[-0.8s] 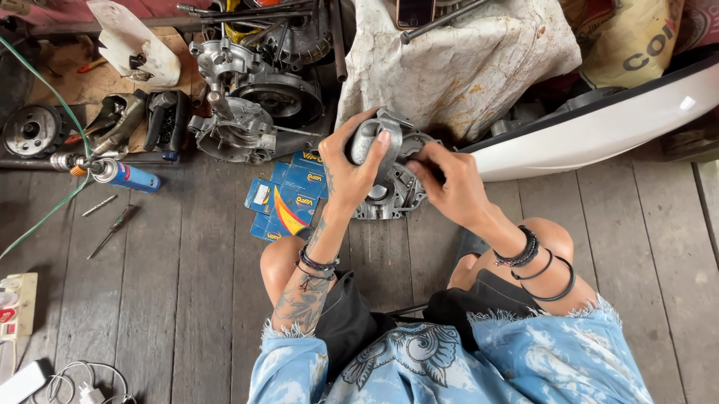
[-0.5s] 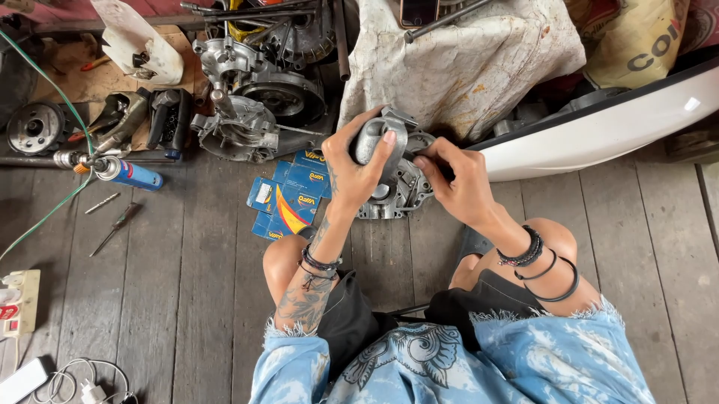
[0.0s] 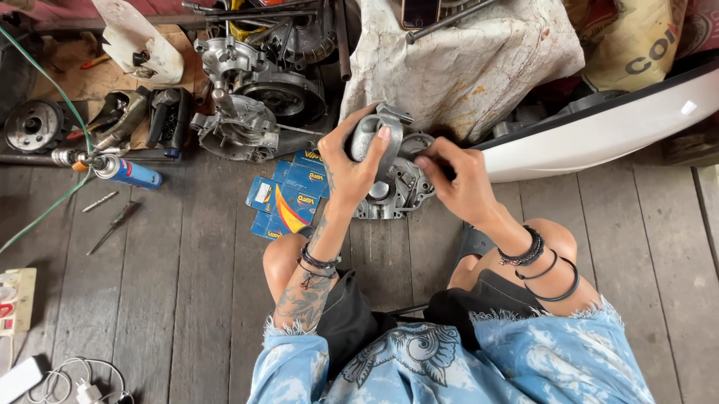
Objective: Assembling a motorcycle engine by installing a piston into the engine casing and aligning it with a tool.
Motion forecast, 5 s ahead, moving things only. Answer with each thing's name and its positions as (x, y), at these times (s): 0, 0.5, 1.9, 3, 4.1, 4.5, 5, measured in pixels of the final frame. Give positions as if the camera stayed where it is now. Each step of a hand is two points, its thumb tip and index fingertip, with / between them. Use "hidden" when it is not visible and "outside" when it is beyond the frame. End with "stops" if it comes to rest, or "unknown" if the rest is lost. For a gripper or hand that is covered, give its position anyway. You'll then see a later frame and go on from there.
grey metal engine casing half: (379, 137) (376, 135) (373, 136) (382, 139) (387, 142) (371, 135) (361, 128)
dark flat hand tool: (442, 166) (432, 168) (435, 168) (439, 163) (437, 165) (435, 168) (428, 129)
left hand: (386, 126)/(382, 106) (383, 125)/(380, 105) (379, 123)/(377, 105) (392, 127)/(388, 108) (397, 132)/(392, 116) (383, 122)/(380, 109) (352, 106)/(360, 106)
right hand: (414, 160)/(419, 168) (413, 159)/(417, 169) (415, 159)/(420, 169) (417, 155)/(421, 165) (415, 160)/(420, 169) (415, 159)/(419, 166) (441, 136)/(440, 142)

